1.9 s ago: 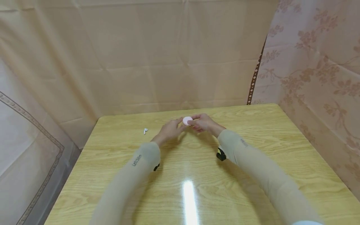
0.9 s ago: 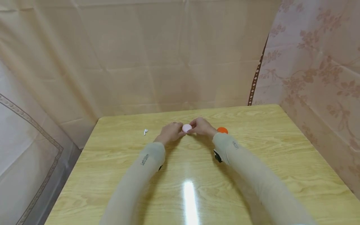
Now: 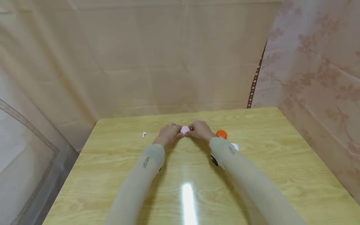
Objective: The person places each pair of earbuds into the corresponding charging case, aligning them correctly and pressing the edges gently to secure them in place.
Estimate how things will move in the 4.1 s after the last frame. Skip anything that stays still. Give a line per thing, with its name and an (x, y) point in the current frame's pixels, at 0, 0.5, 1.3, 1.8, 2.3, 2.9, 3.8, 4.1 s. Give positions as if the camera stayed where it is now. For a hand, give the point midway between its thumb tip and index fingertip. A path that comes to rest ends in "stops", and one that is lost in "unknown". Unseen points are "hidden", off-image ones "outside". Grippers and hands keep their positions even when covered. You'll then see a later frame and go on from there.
white round charging case: (235, 147) (235, 147) (235, 147) (235, 147) (235, 148) (231, 151) (215, 154) (207, 153)
left hand: (184, 132) (185, 134) (189, 145) (196, 150) (206, 156) (209, 151) (209, 155) (205, 156)
right hand: (187, 133) (195, 130) (223, 137) (234, 146) (235, 149) (231, 153) (215, 157) (207, 154)

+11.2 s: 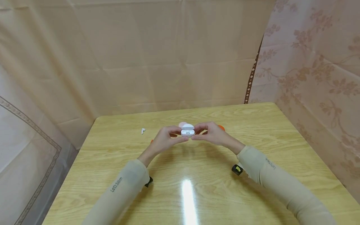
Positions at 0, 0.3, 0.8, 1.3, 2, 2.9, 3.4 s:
left hand: (188, 136) (188, 136) (178, 133) (167, 134) (146, 130) stops

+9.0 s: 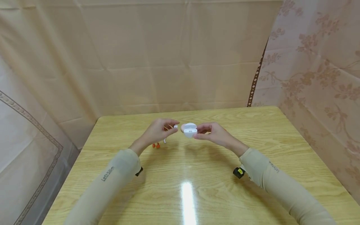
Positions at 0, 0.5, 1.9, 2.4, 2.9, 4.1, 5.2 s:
white earbud: (175, 126) (176, 127) hidden hidden hidden hidden (187, 121)
left hand: (179, 127) (179, 129) (185, 131) (185, 131) (186, 133) (183, 135) (189, 123)

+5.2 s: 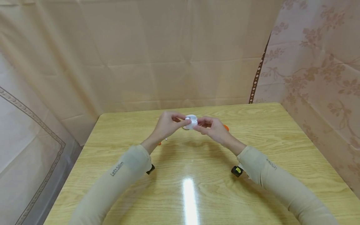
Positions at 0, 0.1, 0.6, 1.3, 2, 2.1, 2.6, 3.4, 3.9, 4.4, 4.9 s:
left hand: (190, 121) (189, 120) (188, 120) (187, 122) (187, 124) (187, 125) (185, 126) (170, 132) (167, 136) stops

